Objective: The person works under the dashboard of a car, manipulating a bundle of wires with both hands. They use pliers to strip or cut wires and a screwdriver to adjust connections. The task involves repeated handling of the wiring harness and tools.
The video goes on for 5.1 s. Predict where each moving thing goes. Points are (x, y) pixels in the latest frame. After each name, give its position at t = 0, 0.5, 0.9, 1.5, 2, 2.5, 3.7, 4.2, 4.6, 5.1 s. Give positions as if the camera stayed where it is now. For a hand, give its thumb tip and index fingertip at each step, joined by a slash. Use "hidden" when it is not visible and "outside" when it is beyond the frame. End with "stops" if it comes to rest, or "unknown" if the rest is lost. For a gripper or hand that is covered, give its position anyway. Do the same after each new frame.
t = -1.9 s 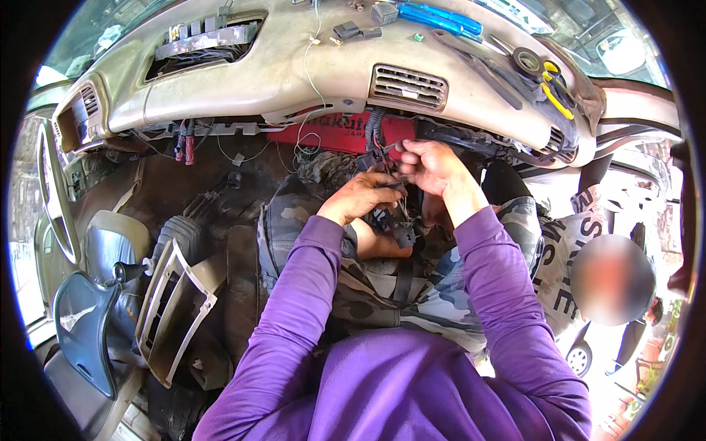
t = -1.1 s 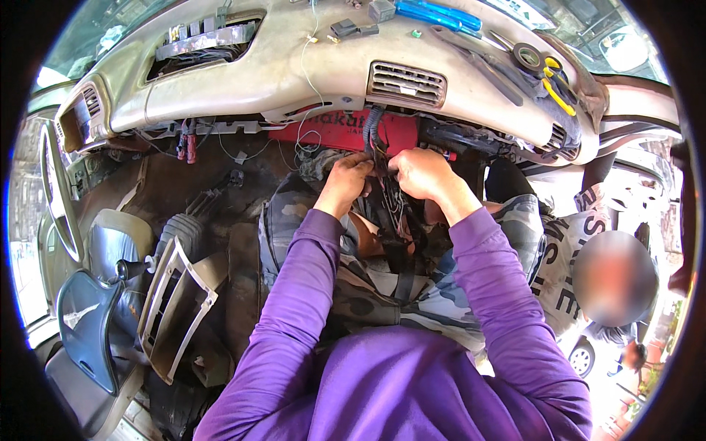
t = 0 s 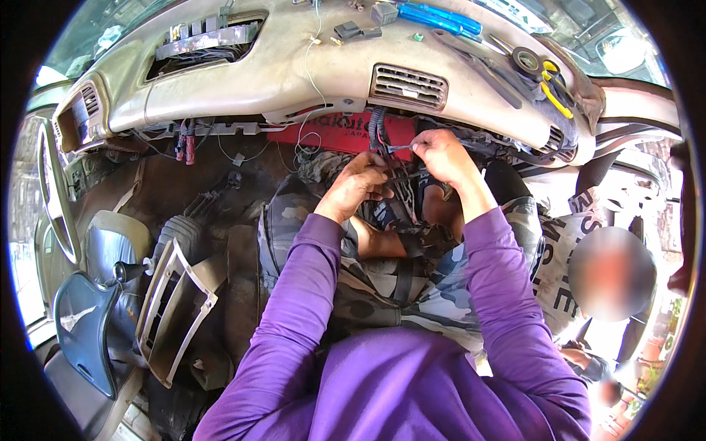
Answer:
strip of black electrical tape: (399, 148) (400, 150) (401, 151) (402, 153) hidden hidden (393, 171) hidden hidden hidden
left hand: (380, 174)/(385, 167) (367, 165)/(373, 162) (384, 179)/(388, 183) (375, 168)/(378, 161) (369, 161)/(375, 156) (379, 176)/(388, 181) (372, 162)/(378, 162) (374, 165)/(375, 166) (377, 167)/(377, 166) (379, 169)/(380, 168)
right hand: (414, 146)/(414, 145) (395, 176)/(385, 173) (377, 161)/(383, 167) (422, 157)/(426, 157) (407, 192)/(404, 190) (388, 159)/(395, 164) (415, 192)/(415, 190) (372, 151)/(368, 153) (370, 150)/(374, 149) (421, 177)/(413, 166)

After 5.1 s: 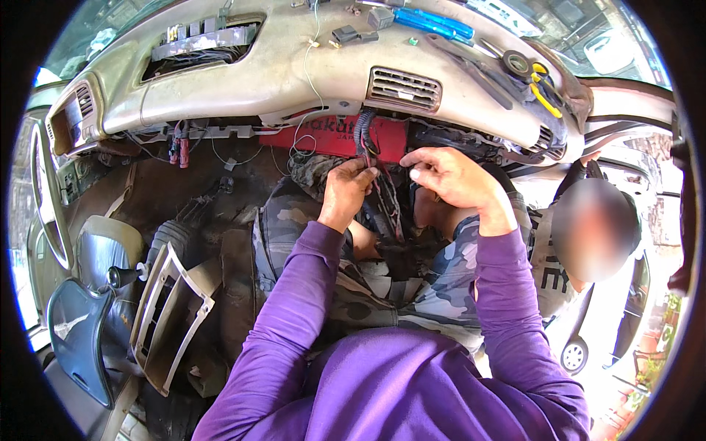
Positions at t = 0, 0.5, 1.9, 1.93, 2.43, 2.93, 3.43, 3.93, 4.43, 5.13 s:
wiring harness bundle: (379, 184) (373, 171) (377, 173) (377, 175) (369, 170) stops
test light probe with green lead: hidden outside outside outside (382, 62) (433, 176) (463, 220) (437, 227) (390, 172) (389, 172)
right hand: (415, 175)/(407, 166) (485, 73)/(481, 69) outside outside outside (490, 174)/(485, 165) (503, 227)/(503, 219) (438, 186)/(429, 196) (371, 163)/(375, 168) (371, 163)/(376, 169)

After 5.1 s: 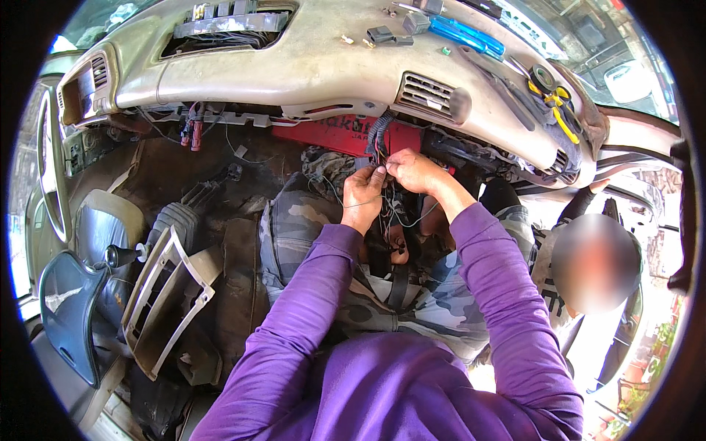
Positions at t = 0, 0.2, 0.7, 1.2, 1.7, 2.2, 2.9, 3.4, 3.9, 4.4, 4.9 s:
test light probe with green lead: (404, 179) (404, 179) (403, 179) (405, 179) (404, 176) (403, 179) (405, 179) (401, 187) (404, 203) (410, 203) (405, 203)

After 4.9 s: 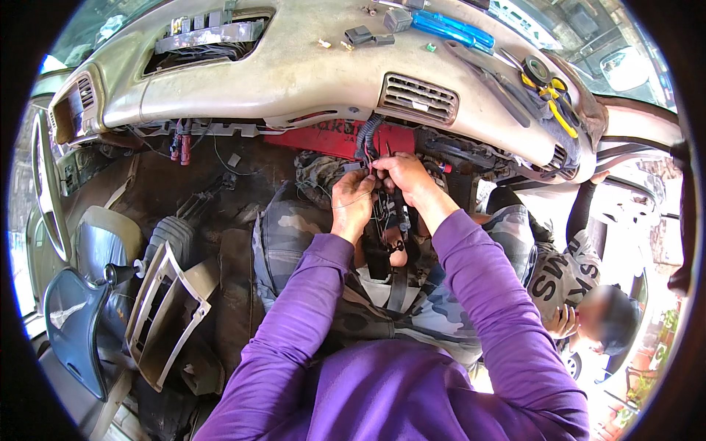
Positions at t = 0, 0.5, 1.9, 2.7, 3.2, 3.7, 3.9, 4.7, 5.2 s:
test light probe with green lead: (399, 205) (398, 207) (400, 219) (402, 166) outside (352, 3) stops
grey-handled cutting pliers: (496, 85) (496, 85) (496, 85) (496, 85) (493, 83) (489, 82) (476, 68) (405, 205) (399, 204)
right hand: (375, 163)/(379, 170) (376, 161)/(378, 167) (377, 174)/(382, 169) (391, 176)/(408, 156) (317, 39)/(308, 29) (465, 61)/(478, 48) (474, 93)/(489, 79) (402, 225)/(403, 228) (400, 231)/(399, 230)

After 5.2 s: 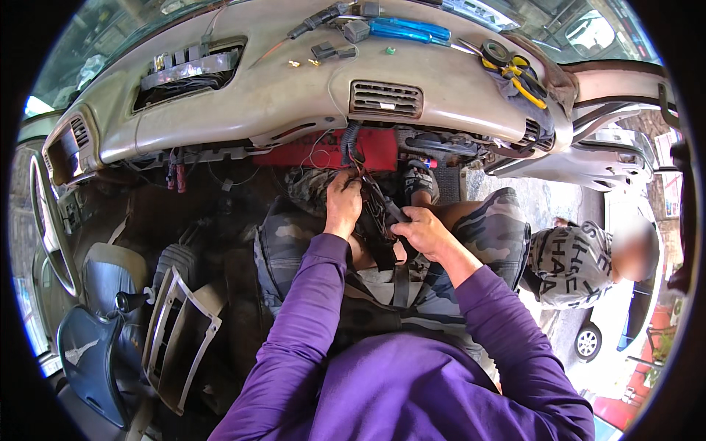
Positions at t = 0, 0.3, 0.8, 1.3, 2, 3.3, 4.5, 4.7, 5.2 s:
test light probe with green lead: (313, 22) (313, 22) (313, 22) (313, 22) (313, 22) (313, 22) (374, 115) (387, 138) (387, 162)
grey-handled cutting pliers: (387, 203) (386, 201) (382, 198) (379, 193) (382, 195) (454, 124) (458, 82) (459, 74) (459, 74)
small black fuse holder: (332, 51) (332, 51) (332, 51) (332, 51) (332, 51) (332, 51) (306, 75) hidden hidden
left hand: (356, 181)/(361, 172) (356, 181)/(361, 175) (355, 178)/(354, 171) (356, 179)/(343, 171) (356, 178)/(352, 169) (355, 172)/(357, 170) (364, 172)/(367, 165) (363, 170)/(368, 163) (362, 176)/(361, 159)
right hand: (391, 228)/(391, 228) (393, 225)/(390, 222) (389, 223)/(392, 221) (387, 219)/(389, 215) (386, 218)/(390, 214) (458, 147)/(470, 138) (305, 6)/outside (405, 154)/(387, 142) (373, 176)/(372, 168)

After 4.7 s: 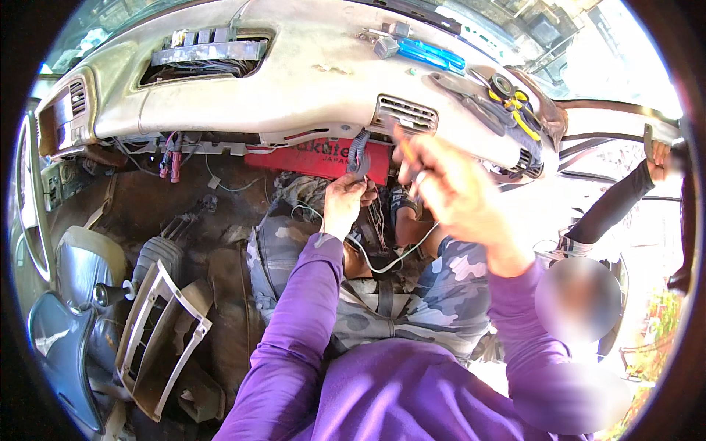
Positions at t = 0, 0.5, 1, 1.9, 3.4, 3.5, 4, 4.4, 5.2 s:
wiring harness bundle: (366, 185) (362, 186) (358, 189) (358, 201) (361, 191) (357, 185) (352, 185) (364, 187) (366, 186)
test light probe with green lead: (408, 152) (386, 175) hidden hidden (396, 189) (399, 162) (403, 61) (381, 194) (381, 185)
left hand: (363, 180)/(367, 174) (359, 186)/(359, 170) (352, 186)/(357, 177) (340, 194)/(342, 189) (359, 188)/(361, 188) (361, 180)/(362, 186) (357, 183)/(358, 179) (361, 182)/(365, 175) (365, 182)/(366, 176)
right hand: (425, 168)/(409, 155) (371, 187)/(369, 179) (398, 191)/(393, 193) (369, 209)/(372, 209) (392, 199)/(397, 186) (400, 170)/(397, 152) (390, 66)/(397, 62) (382, 194)/(383, 194) (377, 181)/(381, 181)

